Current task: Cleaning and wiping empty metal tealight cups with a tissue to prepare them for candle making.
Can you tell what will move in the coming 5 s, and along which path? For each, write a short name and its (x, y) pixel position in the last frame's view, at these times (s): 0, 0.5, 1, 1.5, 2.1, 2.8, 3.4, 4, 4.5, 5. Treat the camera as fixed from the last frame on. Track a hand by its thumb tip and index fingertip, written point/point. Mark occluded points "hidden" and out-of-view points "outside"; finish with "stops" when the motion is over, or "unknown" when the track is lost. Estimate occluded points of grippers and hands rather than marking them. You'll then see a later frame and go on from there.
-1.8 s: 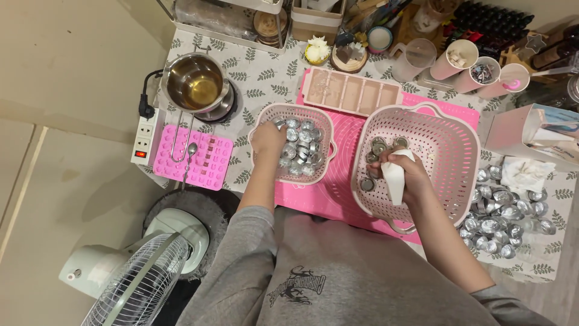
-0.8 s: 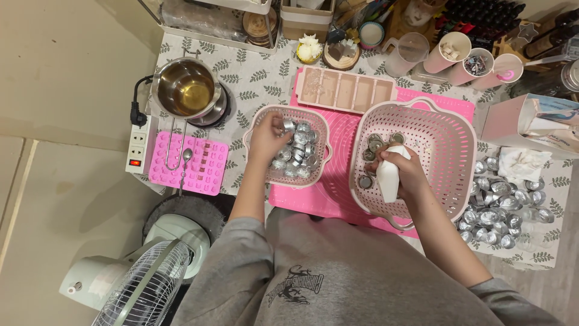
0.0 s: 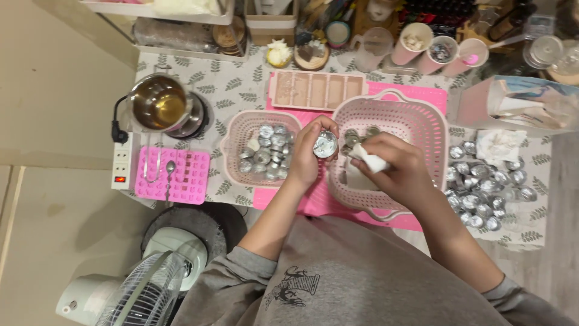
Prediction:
white tissue: (368, 161) (426, 164) (450, 165) (452, 183) (467, 169) (459, 192) (469, 202) (463, 188) (473, 189) (478, 208)
silver metal tealight cup: (325, 144) (382, 154) (436, 164) (438, 162) (439, 159) hidden hidden hidden hidden hidden
left hand: (314, 122)/(334, 135) (408, 143)/(425, 147) (446, 147)/(462, 122) (456, 156)/(471, 124) (441, 139)/(442, 126) (464, 166)/(479, 132) (469, 171)/(499, 133) (492, 152)/(476, 116) (475, 163)/(478, 129) (485, 188)/(523, 154)
right hand: (356, 165)/(360, 150) (444, 176)/(429, 154) (463, 180)/(452, 165) (451, 177)/(437, 175) (476, 185)/(469, 158) (457, 182)/(438, 182) (466, 188)/(452, 189) (465, 182)/(449, 163) (479, 197)/(464, 178) (473, 192)/(458, 192)

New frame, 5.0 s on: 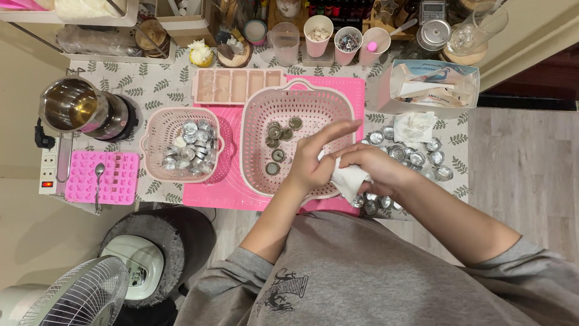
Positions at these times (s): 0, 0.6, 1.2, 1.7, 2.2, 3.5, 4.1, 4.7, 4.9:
white tissue: (347, 177) (352, 178) (356, 160) (333, 153) (327, 143) (309, 135) (331, 138) (315, 147) (324, 151)
silver metal tealight cup: hidden hidden (296, 142) (311, 146) (309, 129) hidden (283, 125) stops
left hand: (327, 153)/(343, 117) (334, 161)/(341, 148) (275, 128)/(300, 128) (292, 128)/(312, 138) (302, 113)/(309, 122) (297, 110)/(302, 130) (264, 104)/(291, 125) (301, 115)/(300, 132) (302, 125)/(299, 136)
right hand: (341, 162)/(330, 164) (348, 160)/(336, 164) (360, 145)/(345, 142) (340, 161)/(328, 142) (324, 142)/(315, 140) (322, 141)/(310, 131) (327, 125)/(326, 124) (325, 149)/(307, 139) (319, 150)/(308, 151)

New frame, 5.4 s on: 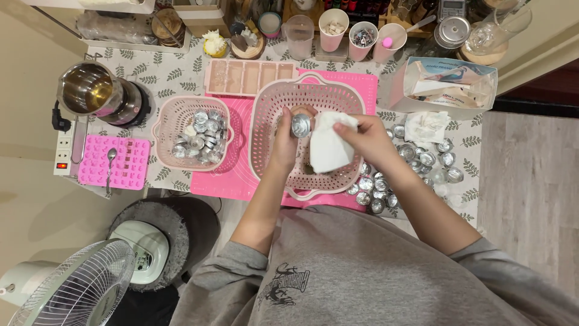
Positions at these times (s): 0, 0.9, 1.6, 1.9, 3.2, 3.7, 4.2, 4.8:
white tissue: (330, 141) (326, 145) (338, 138) (337, 143) (340, 134) (337, 140) stops
silver metal tealight cup: (301, 125) (312, 140) (331, 134) hidden (341, 121) (331, 132) stops
left hand: (283, 107)/(310, 123) (290, 118)/(317, 119) (334, 139)/(327, 121) (333, 138)/(324, 134) (331, 139)/(329, 146) (332, 139)/(316, 127) (307, 129)/(302, 119) (316, 133)/(308, 119)
right hand: (337, 127)/(331, 127) (333, 135)/(330, 132) (342, 131)/(345, 125) (340, 138)/(340, 127) (355, 117)/(358, 114) (342, 130)/(346, 123) stops

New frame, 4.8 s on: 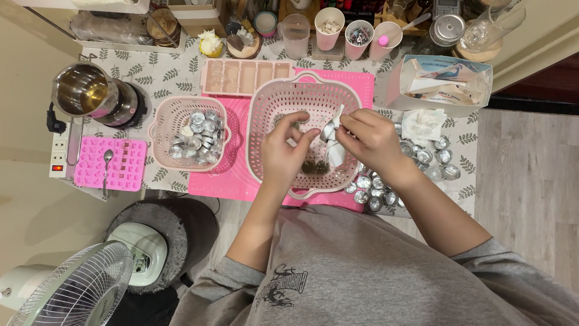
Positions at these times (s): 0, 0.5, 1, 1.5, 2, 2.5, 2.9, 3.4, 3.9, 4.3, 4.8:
white tissue: (335, 141) (335, 139) (334, 147) (345, 159) (338, 155) (341, 153) (335, 148) (334, 144) (332, 136) (335, 124) (335, 129)
silver metal tealight cup: (328, 132) (343, 124) (345, 132) (364, 137) (345, 139) (335, 143) (328, 134) (328, 126) stops
left hand: (314, 129)/(305, 116) (320, 137)/(327, 134) (322, 139)/(322, 137) (314, 147)/(323, 145) (327, 147)/(331, 138) (343, 158)/(332, 127) (324, 136)/(319, 125) (332, 133)/(321, 127) (326, 138)/(316, 137) (324, 131)/(317, 127) (334, 134)/(319, 136)
right hand: (340, 128)/(341, 120) (342, 122)/(338, 115) (341, 130)/(336, 121) (349, 136)/(350, 142) (347, 136)/(345, 124) (348, 135)/(347, 128) (340, 132)/(344, 128) (342, 127)/(345, 122) (334, 133)/(336, 126) (340, 125)/(343, 120) (340, 123)/(343, 118)

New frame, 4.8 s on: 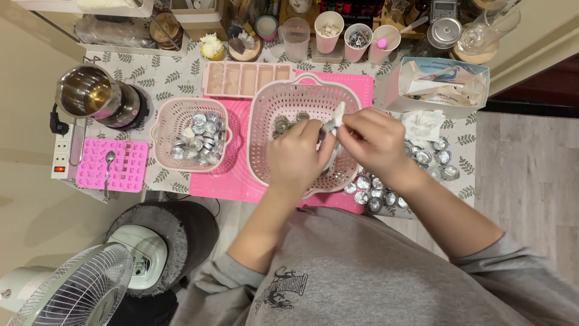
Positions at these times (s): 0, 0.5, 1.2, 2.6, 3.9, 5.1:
white tissue: (336, 131) (334, 141) (342, 128) (343, 144) (351, 166) (419, 154)
silver metal tealight cup: (327, 128) (333, 131) (341, 137) (339, 135) (342, 151) (348, 146)
left hand: (335, 137)/(320, 139) (331, 144)/(320, 145) (342, 141)/(330, 133) (339, 144)/(330, 134) (344, 166)/(343, 135) (348, 156)/(350, 128)
right hand: (340, 125)/(344, 121) (336, 134)/(338, 127) (351, 129)/(349, 119) (350, 135)/(356, 134) (356, 146)/(363, 144) (440, 135)/(439, 130)

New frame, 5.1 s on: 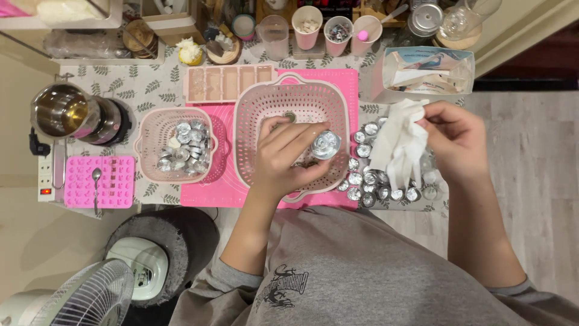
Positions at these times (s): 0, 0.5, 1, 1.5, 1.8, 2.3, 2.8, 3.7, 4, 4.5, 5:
white tissue: (400, 143) (400, 157) (370, 157) (454, 153) (471, 183) (462, 187) (359, 147) (234, 130) (218, 143) (212, 150) (229, 136)
silver metal tealight cup: (325, 144) (365, 146) (319, 141) (383, 158) (398, 147) (403, 151) hidden hidden hidden hidden hidden
left hand: (326, 153)/(324, 125) (365, 161)/(372, 127) (323, 152)/(319, 122) (380, 169)/(385, 146) (392, 175)/(405, 154) (396, 174)/(406, 140) (350, 147)/(348, 150) (219, 144)/(209, 130) (214, 152)/(213, 147) (201, 153)/(188, 124) (184, 157)/(154, 117)
right hand: (419, 121)/(417, 116) (410, 142)/(412, 131) (368, 136)/(358, 136) (465, 138)/(454, 132) (487, 172)/(477, 163) (474, 171)/(464, 164) (374, 141)/(363, 140) (245, 132)/(236, 124) (226, 128)/(210, 139) (214, 132)/(205, 138) (226, 128)/(223, 136)

